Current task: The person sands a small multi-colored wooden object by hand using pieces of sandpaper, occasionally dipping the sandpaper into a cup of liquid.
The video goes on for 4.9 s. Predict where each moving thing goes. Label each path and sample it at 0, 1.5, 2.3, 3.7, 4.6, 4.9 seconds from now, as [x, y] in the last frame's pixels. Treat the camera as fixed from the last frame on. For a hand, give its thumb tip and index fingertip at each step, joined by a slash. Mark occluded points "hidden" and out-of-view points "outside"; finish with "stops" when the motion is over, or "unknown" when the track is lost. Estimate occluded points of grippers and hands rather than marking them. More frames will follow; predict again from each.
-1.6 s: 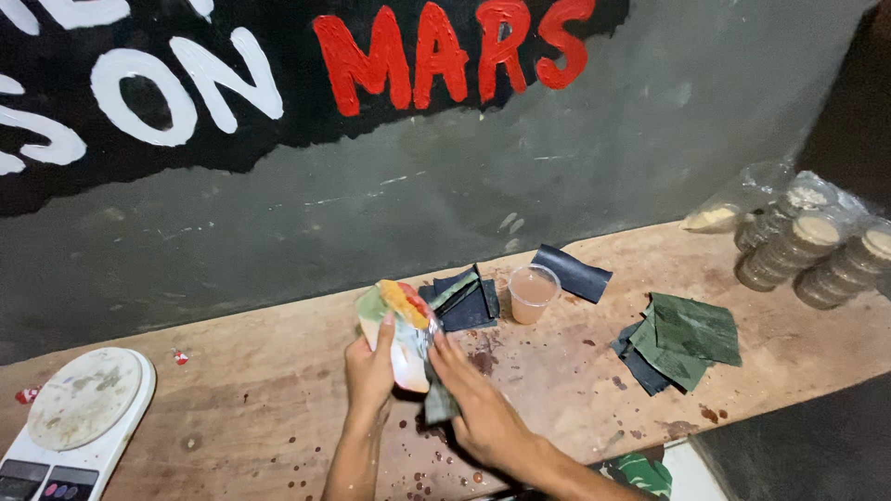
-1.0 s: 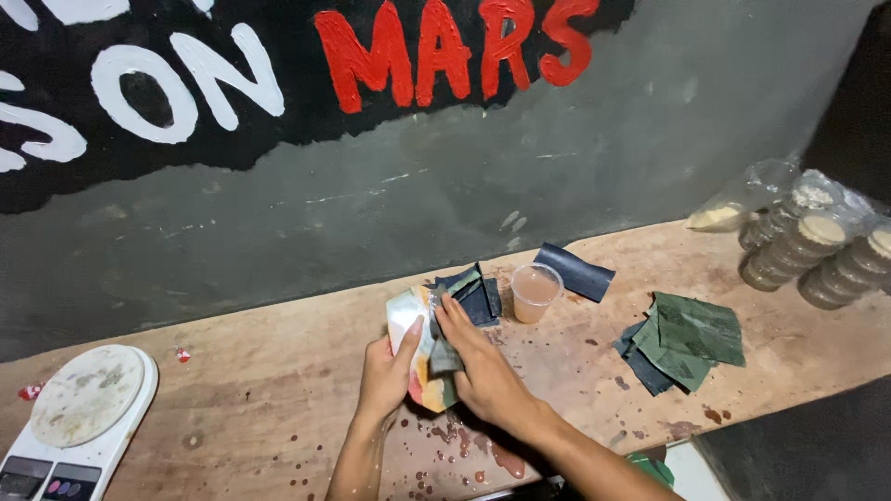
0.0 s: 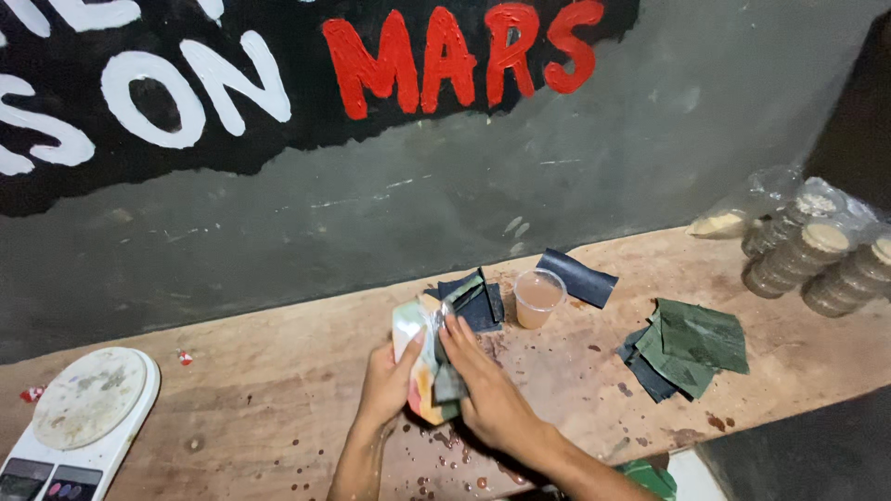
multi-colored wood and resin block: [416, 356] [406, 339] [400, 337] [389, 340] [388, 339] [396, 344]
folded gray-green sandpaper piece: [448, 365] [447, 403] [447, 407] [446, 345] [438, 391] [444, 334]
left hand: [421, 337]/[431, 344] [397, 326]/[411, 333] [387, 325]/[399, 334] [398, 336]/[397, 317] [393, 337]/[380, 319] [412, 342]/[396, 320]
right hand: [474, 393]/[443, 329] [471, 437]/[441, 374] [480, 447]/[437, 374] [472, 375]/[443, 310] [462, 410]/[432, 350] [470, 369]/[440, 302]

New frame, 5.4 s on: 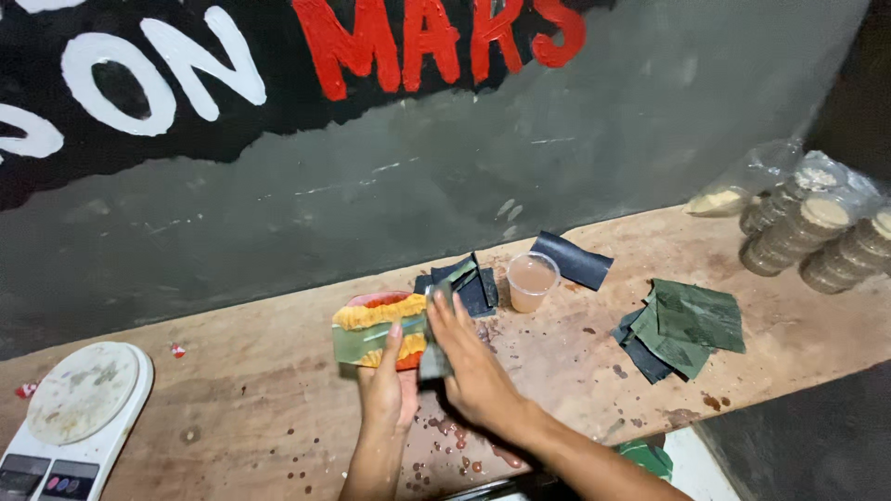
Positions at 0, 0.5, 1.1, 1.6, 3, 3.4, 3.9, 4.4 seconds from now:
multi-colored wood and resin block: [384, 331] [385, 327] [387, 325] [389, 325] [406, 340] [420, 373] [406, 353] [411, 345]
folded gray-green sandpaper piece: [436, 338] [435, 383] [434, 381] [436, 368] [433, 396] [423, 349] [447, 378] [431, 416]
left hand: [400, 328]/[388, 310] [390, 324]/[380, 307] [392, 322]/[385, 306] [400, 323]/[399, 312] [343, 324]/[418, 291] [385, 320]/[455, 305] [347, 314]/[421, 300] [355, 314]/[431, 310]
right hand: [454, 356]/[432, 302] [460, 406]/[427, 344] [450, 402]/[430, 343] [455, 370]/[434, 322] [451, 426]/[415, 366] [442, 364]/[412, 315] [471, 402]/[428, 358] [454, 436]/[407, 400]

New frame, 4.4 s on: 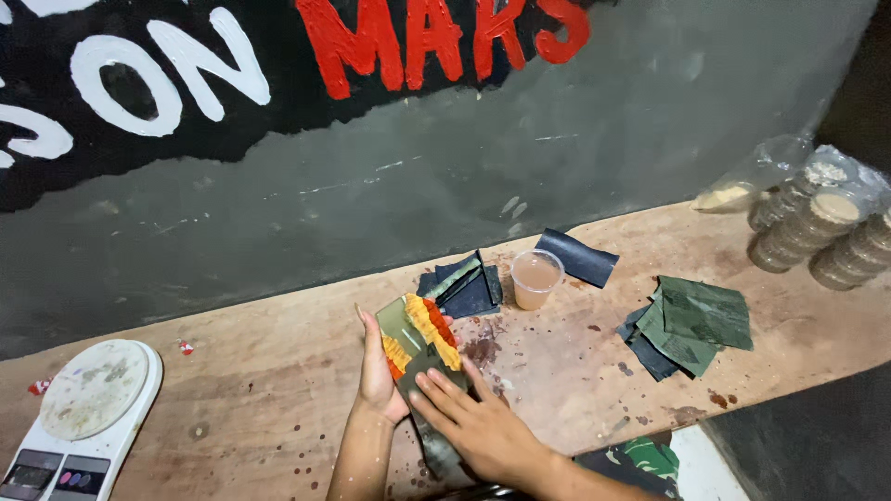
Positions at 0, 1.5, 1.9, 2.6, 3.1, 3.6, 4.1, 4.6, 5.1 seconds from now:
multi-colored wood and resin block: [416, 342] [418, 366] [424, 341] [427, 339] [430, 340] [422, 351] [426, 340] [432, 343] [423, 355]
folded gray-green sandpaper piece: [436, 413] [420, 335] [429, 401] [436, 393] [444, 403] [428, 348] [424, 360] [441, 401] [424, 346]
left hand: [360, 312]/[436, 307] [385, 304]/[450, 298] [373, 299]/[445, 299] [379, 299]/[447, 298] [383, 298]/[451, 294] [390, 299]/[448, 304] [387, 301]/[448, 311] [384, 301]/[453, 297] [387, 302]/[452, 302]
right hand: [459, 433]/[412, 397] [437, 363]/[401, 313] [449, 416]/[408, 382] [452, 410]/[415, 374] [461, 422]/[418, 390] [444, 371]/[410, 330] [440, 378]/[406, 337] [457, 423]/[419, 384] [440, 367]/[410, 326]

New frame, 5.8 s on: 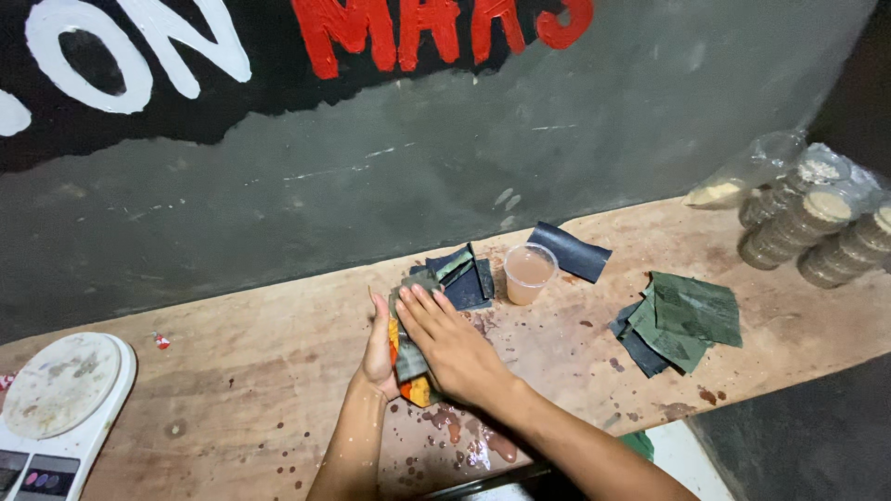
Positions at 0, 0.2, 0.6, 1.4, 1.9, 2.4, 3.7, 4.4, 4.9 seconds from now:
multi-colored wood and resin block: [409, 351] [420, 335] [423, 330] [422, 337] [421, 334] [420, 335] [424, 340] [424, 335] [416, 338]
folded gray-green sandpaper piece: [414, 328] [422, 375] [418, 372] [428, 408] [417, 358] [421, 364] [416, 411] [409, 361] [431, 359]
right hand: [429, 346]/[395, 306] [439, 394]/[400, 354] [430, 390]/[398, 349] [446, 431]/[410, 388] [436, 384]/[401, 333] [439, 379]/[406, 337] [435, 425]/[391, 388] [431, 381]/[396, 337] [447, 372]/[417, 335]

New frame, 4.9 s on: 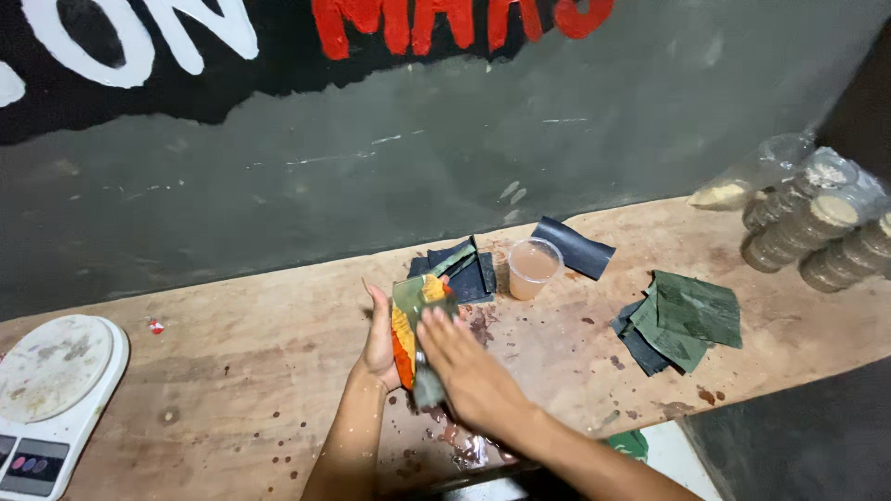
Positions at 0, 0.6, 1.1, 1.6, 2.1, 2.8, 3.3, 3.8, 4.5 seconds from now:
folded gray-green sandpaper piece: [432, 354] [440, 406] [413, 324] [419, 368] [415, 358] [422, 311] [432, 402] [410, 327] [409, 300]
left hand: [369, 289]/[454, 292] [366, 288]/[445, 281] [372, 290]/[446, 290] [364, 291]/[402, 293] [363, 290]/[397, 294] [375, 289]/[442, 282] [370, 288]/[448, 281] [377, 281]/[442, 281] [369, 286]/[433, 273]
right hand: [447, 367]/[417, 328] [459, 426]/[418, 387] [427, 338]/[402, 297] [445, 378]/[402, 341] [444, 371]/[398, 333] [440, 327]/[410, 285] [453, 422]/[414, 385] [430, 348]/[398, 302] [426, 315]/[397, 275]

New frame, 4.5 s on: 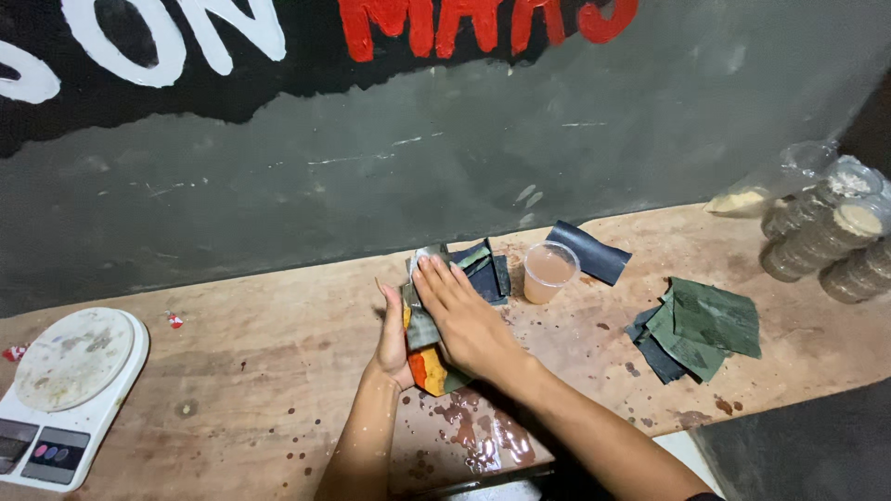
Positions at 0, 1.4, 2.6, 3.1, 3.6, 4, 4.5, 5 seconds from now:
multi-colored wood and resin block: [427, 340] [431, 325] [434, 322] [427, 343] [437, 331] [434, 329] [427, 339] [439, 328]
folded gray-green sandpaper piece: [425, 299] [431, 348] [432, 378] [433, 323] [444, 384] [429, 352] [437, 328] [438, 390]
left hand: [386, 284]/[449, 274] [383, 287]/[453, 293] [377, 286]/[441, 285] [388, 277]/[456, 282] [381, 286]/[456, 288] [381, 293]/[438, 299] [388, 287]/[456, 287] [383, 286]/[460, 282]
right hand: [441, 314]/[414, 274] [442, 364]/[419, 322] [450, 392]/[413, 353] [451, 339]/[422, 297] [463, 400]/[426, 359] [454, 366]/[414, 326] [446, 340]/[426, 302] [462, 407]/[419, 369]

